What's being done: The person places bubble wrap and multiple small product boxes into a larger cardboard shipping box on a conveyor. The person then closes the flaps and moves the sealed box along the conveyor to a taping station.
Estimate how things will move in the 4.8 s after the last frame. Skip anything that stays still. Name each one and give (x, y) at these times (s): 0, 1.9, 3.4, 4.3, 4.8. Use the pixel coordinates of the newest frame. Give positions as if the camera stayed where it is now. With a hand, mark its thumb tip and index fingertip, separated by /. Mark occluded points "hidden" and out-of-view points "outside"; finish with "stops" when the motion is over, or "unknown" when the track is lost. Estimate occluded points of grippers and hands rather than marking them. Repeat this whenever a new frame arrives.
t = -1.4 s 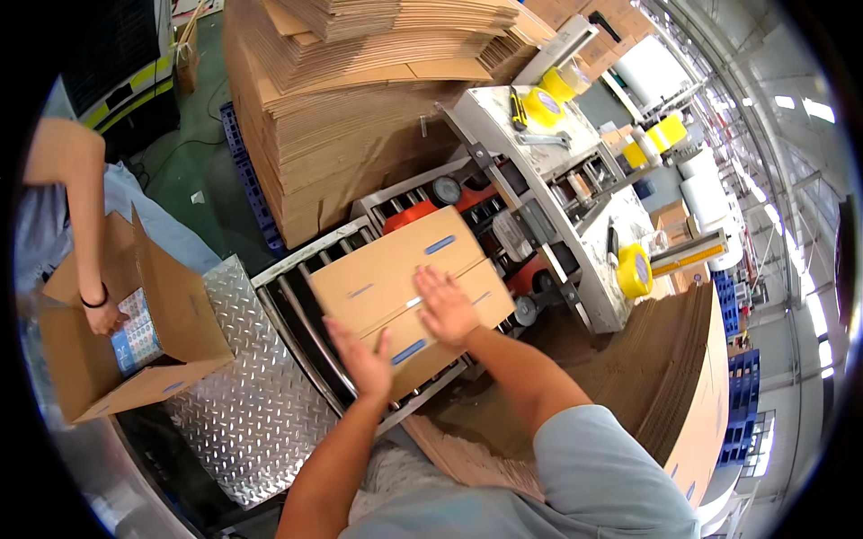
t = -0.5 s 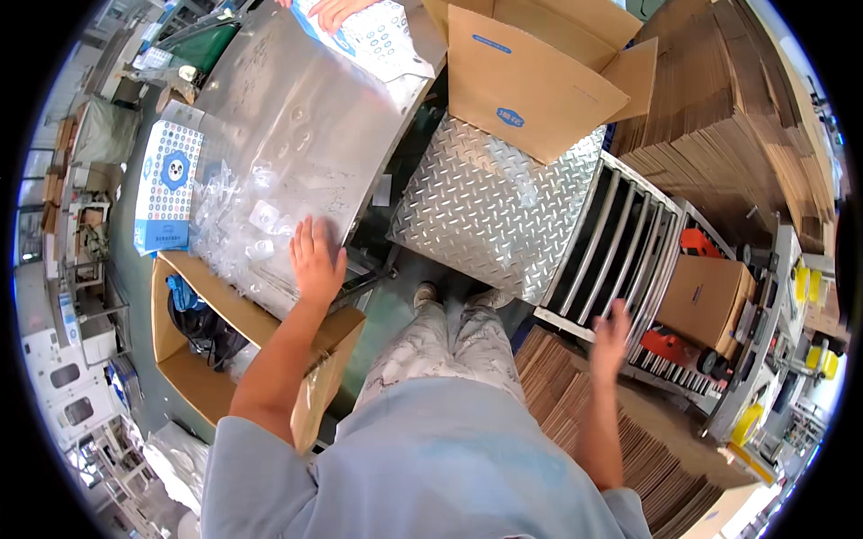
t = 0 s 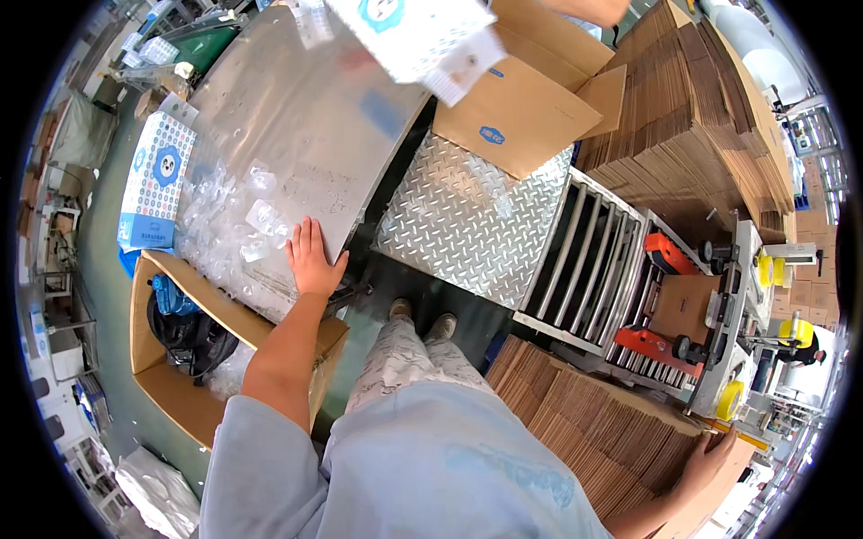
brown cardboard shipping box: (708, 492) hidden (571, 259) (455, 255) (584, 241)
left hand: (343, 254)/(313, 220) (483, 266)/(477, 178) (490, 358)/(492, 291) (396, 177)/(389, 144) (513, 217)/(497, 167)

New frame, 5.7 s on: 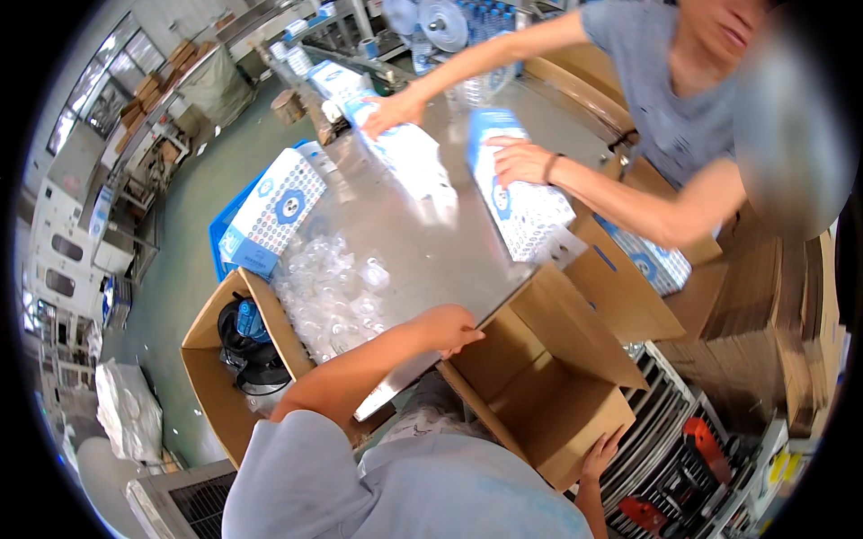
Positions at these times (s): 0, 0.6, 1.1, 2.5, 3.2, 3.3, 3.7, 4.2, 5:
brown cardboard shipping box: (539, 377) (562, 376) stops
blue and white tissue pack: (340, 88) (340, 88) (340, 88) (340, 88) (391, 178) (396, 188) (540, 166) (741, 403) hidden
blue and white tissue pack: hidden hidden hidden (368, 109) (403, 136) (397, 139) (467, 175) (537, 388) (530, 385)
blue and white tissue pack: hidden hidden hidden (320, 75) (320, 75) (320, 75) (320, 75) (320, 75) (387, 161)
small clear plastic adhesive hooks: hidden (369, 311) (357, 301) (557, 374) hidden hidden hidden hidden hidden
left hand: (474, 341)/(458, 343) (369, 318)/(365, 301) (356, 310)/(352, 304) (327, 156)/(342, 132) (410, 151)/(418, 112) (406, 150)/(406, 113) (442, 146)/(454, 162) (518, 390)/(556, 377) (339, 150)/(347, 132)
right hand: (606, 440)/(623, 429) (422, 306)/(417, 290) (410, 288)/(407, 280) (553, 366)/(559, 365) (436, 251)/(445, 190) (438, 249)/(452, 190) (629, 324)/(693, 269) (653, 454)/(689, 434) (398, 205)/(406, 168)

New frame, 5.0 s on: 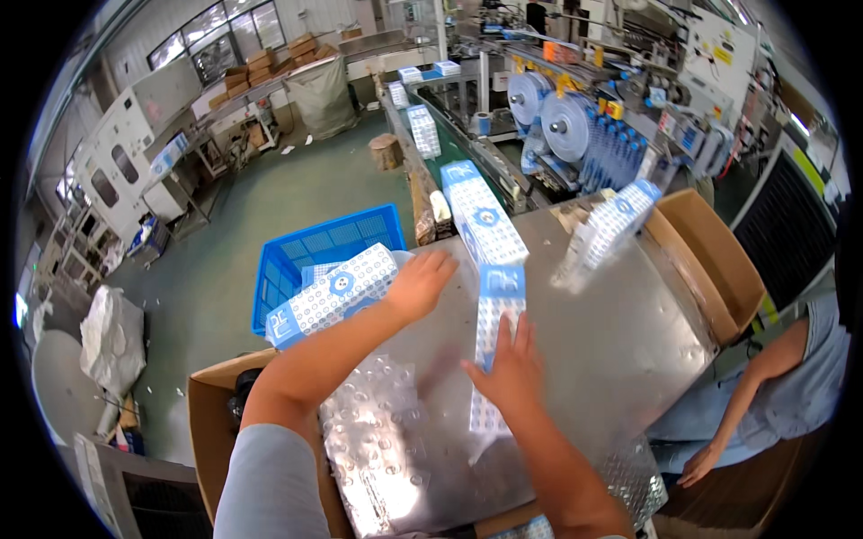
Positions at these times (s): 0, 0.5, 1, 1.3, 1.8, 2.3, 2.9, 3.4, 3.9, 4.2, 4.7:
blue and white tissue pack: (499, 348) (507, 422) (619, 502) hidden outside (543, 537) outside outside outside hidden hidden
blue and white tissue pack: (483, 216) (526, 276) (532, 345) (614, 485) (484, 527) outside stops
blue and white tissue pack: (423, 131) (423, 131) (423, 131) (423, 131) (423, 131) (423, 131) (502, 388) (507, 428) hidden hidden outside
blue and white tissue pack: (399, 94) (399, 94) (399, 94) (399, 94) (399, 94) (399, 94) (399, 94) (522, 317) (600, 527) outside outside
left hand: (438, 281)/(454, 264) (539, 294)/(558, 244) (514, 335)/(515, 342) (547, 511)/(575, 473) outside (490, 376)/(516, 358) (483, 252)/(509, 228) (529, 333)/(530, 286) (535, 455)/(562, 444) outside outside
right hand: (483, 373)/(506, 336) (530, 478)/(555, 427) (617, 526)/(665, 490) unknown

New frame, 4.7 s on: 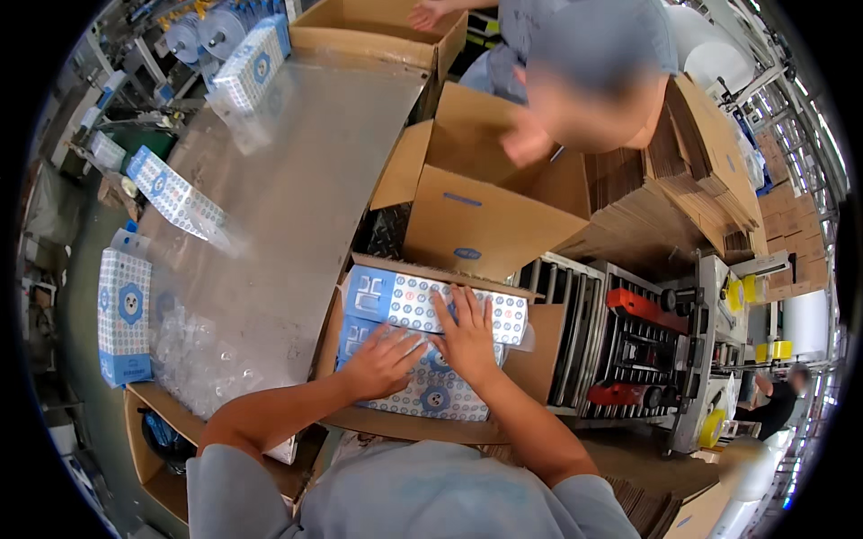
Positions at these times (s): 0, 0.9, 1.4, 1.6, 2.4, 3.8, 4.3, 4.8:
brown cardboard shipping box: (434, 353) (541, 347) (587, 342) (585, 341) (619, 332) hidden hidden hidden
brown cardboard shipping box: hidden (715, 507) (715, 507) (715, 507) (715, 507) hidden (615, 403) (606, 391)
blue and white tissue pack: (434, 305) (611, 312) (611, 312) (611, 312) hidden hidden hidden hidden
blue and white tissue pack: (418, 350) (596, 338) (596, 338) (596, 338) hidden hidden hidden hidden
left hand: (406, 377)/(419, 338) (450, 331)/(434, 315) (564, 369)/(564, 329) (554, 352)/(542, 313) (597, 338)/(586, 307) (493, 336)/(498, 311) (448, 301)/(441, 265) (415, 236)/(397, 218)
right hand: (441, 337)/(439, 299) (609, 350)/(620, 339) (605, 326)/(603, 316) (640, 262)/(636, 260) (624, 335)/(638, 319) unknown

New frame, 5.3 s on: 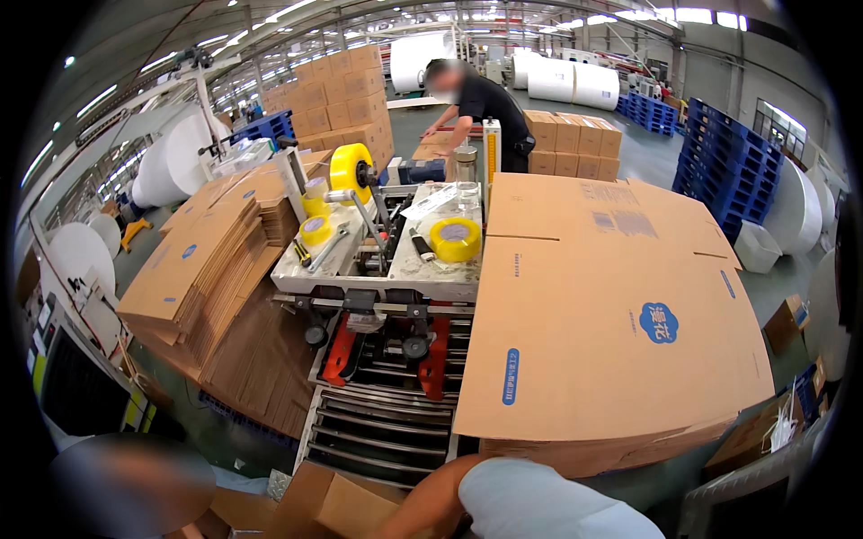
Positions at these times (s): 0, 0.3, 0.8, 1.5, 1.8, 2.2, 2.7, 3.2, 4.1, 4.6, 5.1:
brown cardboard shipping box: (337, 509) (347, 505) (365, 514) (351, 518) (369, 507) (371, 502) outside outside outside stops
right hand: outside outside outside/(329, 536) (382, 496)/(375, 498) outside/(303, 534) (354, 482)/(337, 475) (382, 482)/(363, 463) (380, 500)/(378, 492) unknown

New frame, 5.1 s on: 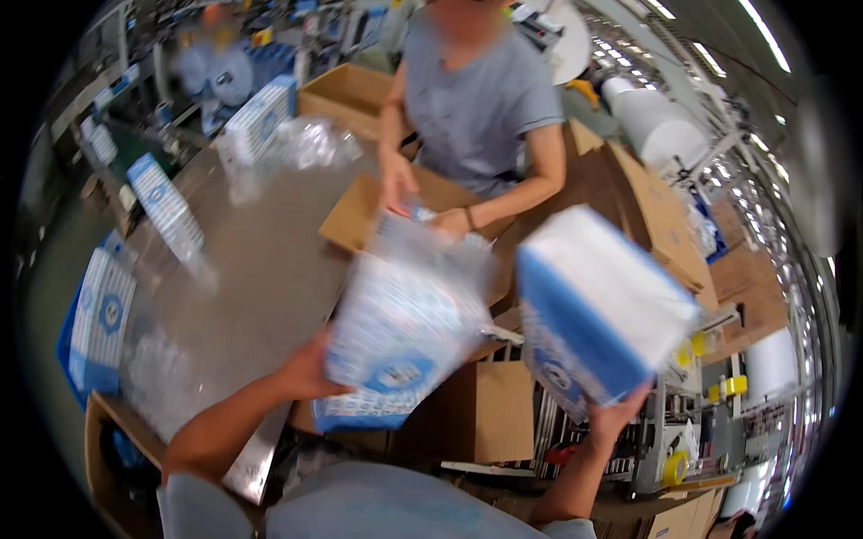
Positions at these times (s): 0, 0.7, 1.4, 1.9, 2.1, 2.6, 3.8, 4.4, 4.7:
blue and white tissue pack: (600, 310) (386, 400) (388, 401) (390, 402) (391, 403) (391, 403) (391, 403) hidden hidden
blue and white tissue pack: (402, 330) (376, 429) stops
blue and white tissue pack: hidden hidden hidden hidden hidden (144, 166) (144, 166) (207, 234) (220, 271)
blue and white tissue pack: hidden hidden hidden hidden hidden hidden (126, 155) (126, 155) (137, 185)
small clear plastic adhesive hook: hidden hidden (175, 345) (352, 376) (410, 424) hidden hidden hidden hidden
small clear plastic adhesive hook: hidden hidden (179, 326) (255, 350) (380, 411) (355, 409) hidden hidden hidden
left hand: (353, 387)/(350, 328) (224, 402)/(226, 386) (175, 345)/(181, 325) (256, 363)/(250, 357) (368, 427)/(371, 425) (353, 418)/(355, 414) (206, 306)/(204, 278) (253, 289)/(274, 242) (159, 215)/(167, 178)
right hand: (579, 385)/(627, 352) (405, 422)/(402, 403) (187, 347)/(176, 336) (353, 384)/(358, 389) (400, 429)/(412, 430) (400, 438)/(403, 433) (408, 439)/(413, 431) (304, 341)/(308, 308) (242, 309)/(243, 249)

